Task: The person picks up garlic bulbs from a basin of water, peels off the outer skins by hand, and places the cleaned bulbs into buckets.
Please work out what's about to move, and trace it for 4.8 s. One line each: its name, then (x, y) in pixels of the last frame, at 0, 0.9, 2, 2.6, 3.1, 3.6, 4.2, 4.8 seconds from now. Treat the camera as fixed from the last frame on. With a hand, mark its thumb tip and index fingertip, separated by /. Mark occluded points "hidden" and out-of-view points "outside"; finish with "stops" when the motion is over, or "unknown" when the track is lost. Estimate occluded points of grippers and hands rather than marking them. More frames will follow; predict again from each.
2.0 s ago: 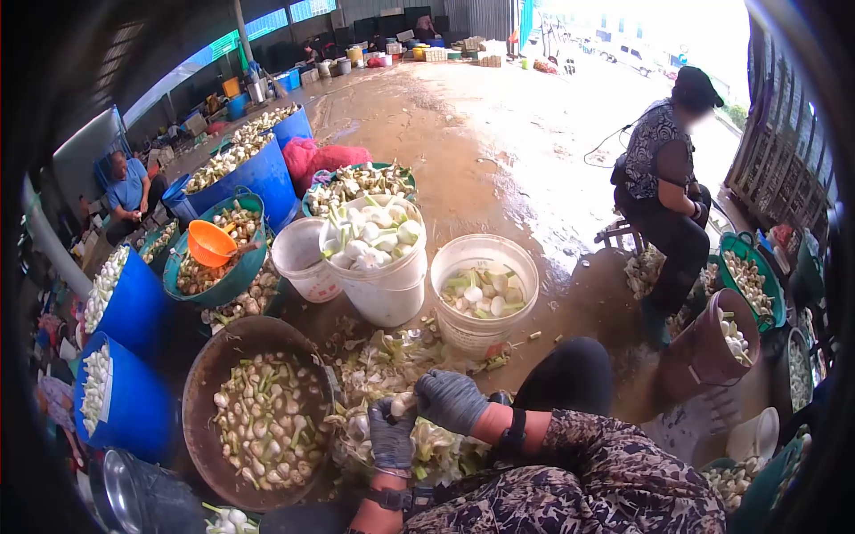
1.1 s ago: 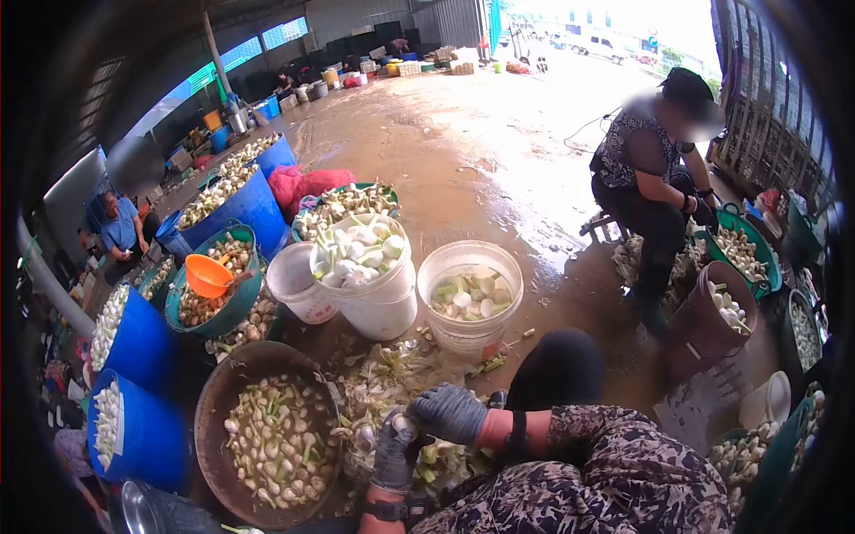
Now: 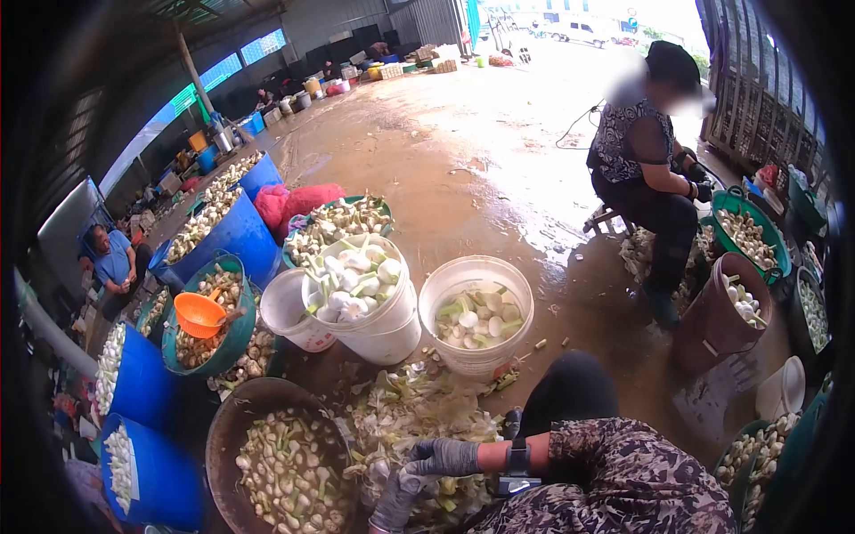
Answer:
white garlic bulb with green stem: (407, 474) (417, 454) hidden hidden hidden hidden hidden hidden
white garlic bulb with green stem: hidden hidden hidden hidden (306, 444) (390, 442) (406, 454) (418, 462)
left hand: (424, 476)/(423, 461) (409, 456)/(411, 441) (376, 370)/(375, 363) (323, 436)/(323, 430) (310, 446)/(302, 434) (401, 447)/(383, 432) (400, 462)/(404, 435) (433, 467)/(425, 444)
right hand: (407, 465)/(410, 464) (414, 437)/(424, 437) (441, 474)/(450, 468) (418, 479)/(430, 471) (389, 469)/(399, 461) (405, 434)/(411, 430) (427, 422)/(421, 409) (429, 452)/(428, 444)

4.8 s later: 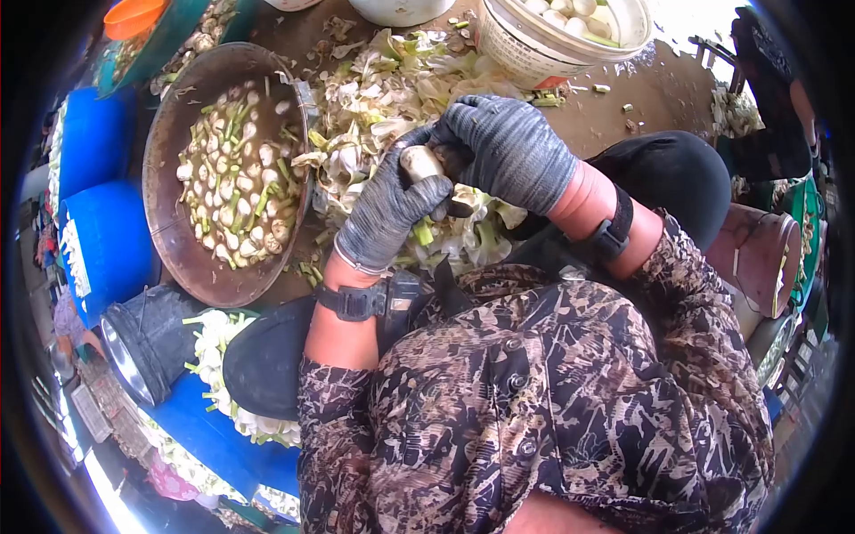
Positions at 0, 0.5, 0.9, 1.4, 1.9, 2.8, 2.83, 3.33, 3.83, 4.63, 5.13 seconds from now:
white garlic bulb with green stem: (421, 163) (401, 154) (401, 151) (401, 142) hidden hidden hidden hidden hidden hidden hidden
white garlic bulb with green stem: hidden hidden hidden hidden hidden hidden hidden (306, 69) (396, 133) (416, 126) (413, 130)
left hand: (451, 180)/(440, 132) (420, 171)/(402, 115) (414, 164)/(401, 123) (379, 143)/(394, 106) outside (296, 115)/(297, 119) (294, 116)/(296, 120) (300, 66)/(314, 59) (394, 148)/(397, 124) (425, 140)/(399, 115) (423, 141)/(397, 117)
right hand: (448, 149)/(451, 134) (422, 154)/(430, 137) (428, 136)/(437, 138) (479, 133)/(480, 111) (458, 171)/(451, 164) (417, 168)/(430, 153) (413, 166)/(431, 154) (388, 75)/(381, 86) (404, 154)/(390, 105) (452, 100)/(462, 97) (451, 116)/(460, 109)

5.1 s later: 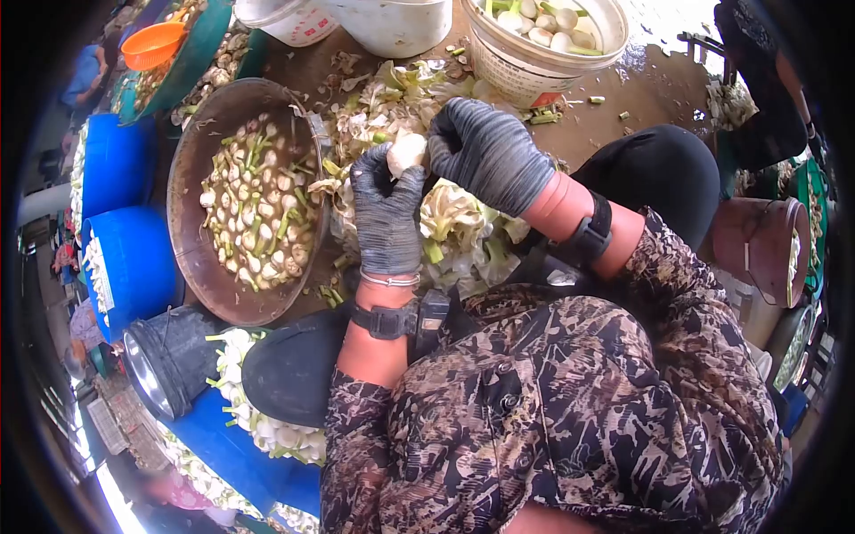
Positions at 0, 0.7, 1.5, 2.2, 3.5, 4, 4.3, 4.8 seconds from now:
white garlic bulb with green stem: (406, 154) (421, 174) (440, 181) (427, 174) hidden hidden hidden hidden
purple-tinged garlic bulb: hidden hidden hidden hidden hidden (274, 142) (343, 124) (400, 143)
left hand: (415, 163)/(392, 144) (439, 177)/(438, 155) (451, 201)/(435, 155) (439, 184)/(419, 135) (304, 142)/(305, 136) (257, 135)/(267, 124) (334, 126)/(340, 111) (410, 149)/(393, 126)
right hand: (437, 138)/(445, 132) (439, 161)/(443, 146) (445, 148)/(453, 149) (457, 132)/(469, 145) (430, 196)/(437, 191) (391, 162)/(394, 153) (412, 128)/(414, 116) (427, 134)/(438, 129)

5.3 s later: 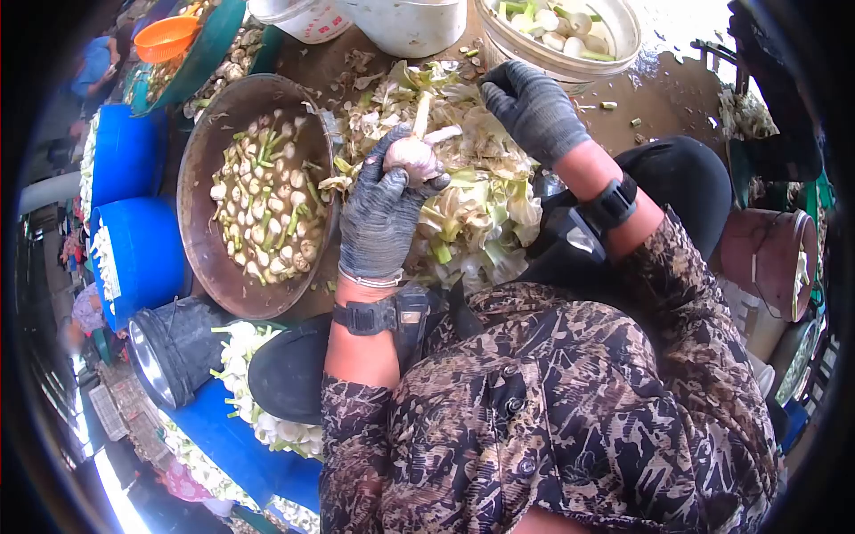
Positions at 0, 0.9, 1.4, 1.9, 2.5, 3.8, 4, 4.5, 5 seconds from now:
purple-tinged garlic bulb: (412, 158) (426, 183) (434, 186) (355, 185) (417, 177) (421, 177) (412, 177) (411, 171) (414, 166)
left hand: (401, 164)/(405, 130) (437, 201)/(431, 150) (444, 197)/(437, 157) (376, 186)/(354, 167) (369, 168)/(383, 152) (433, 194)/(413, 153) (416, 190)/(410, 157) (397, 178)/(406, 155) (405, 180)/(412, 160)
right hand: (486, 93)/(490, 84) (443, 166)/(443, 156) (448, 156)/(461, 154) (482, 120)/(489, 108) (444, 186)/(453, 182) (480, 114)/(479, 106) (468, 129)/(470, 122) (443, 160)/(448, 165) (437, 169)/(444, 152)

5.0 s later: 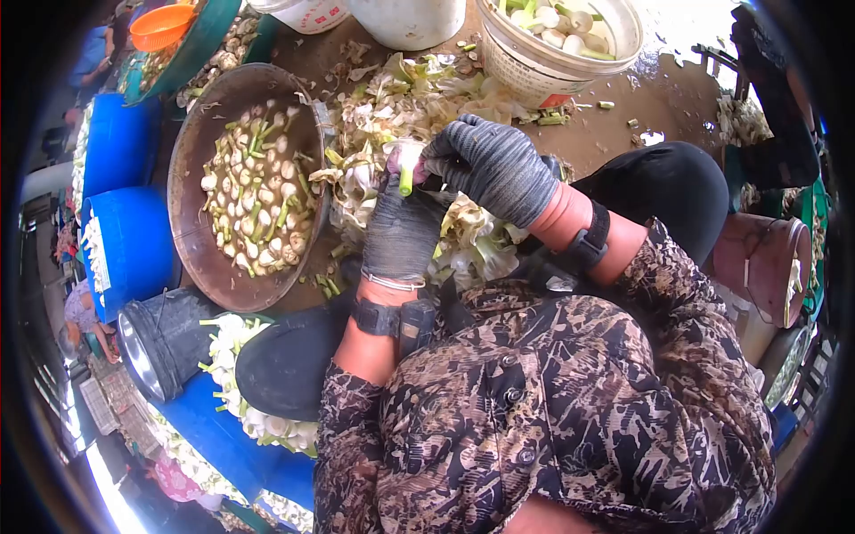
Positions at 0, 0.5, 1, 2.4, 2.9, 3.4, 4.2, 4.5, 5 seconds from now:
purple-tinged garlic bulb: (407, 160) (416, 160) (432, 169) (566, 26) stops
left hand: (397, 174)/(406, 153) (401, 168)/(412, 145) (428, 180)/(418, 146) (385, 19)/(382, 9) (294, 164)/(290, 162) (281, 139)/(275, 135) (500, 108)/(491, 88) (549, 124)/(540, 101) (546, 133)/(536, 108)
right hand: (431, 164)/(438, 147) (451, 133)/(456, 116) (444, 133)/(453, 126) (451, 177)/(459, 168) (440, 199)/(445, 191) (435, 204)/(436, 191) (424, 187)/(439, 154) (464, 146)/(470, 151) (478, 142)/(484, 130)

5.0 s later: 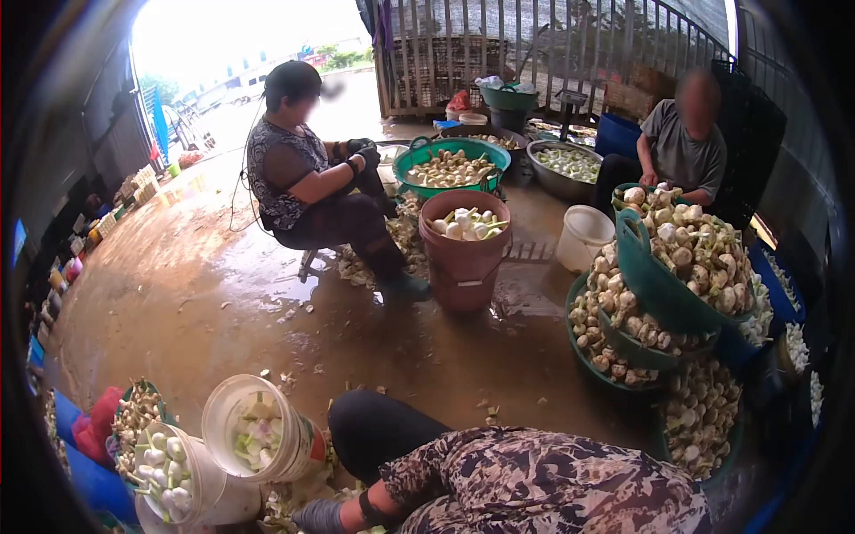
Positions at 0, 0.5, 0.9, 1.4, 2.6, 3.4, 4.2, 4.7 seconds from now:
left hand: (309, 508)/(298, 502) outside outside outside outside outside outside outside
right hand: outside/(308, 528) outside outside outside outside outside outside outside/(294, 528)

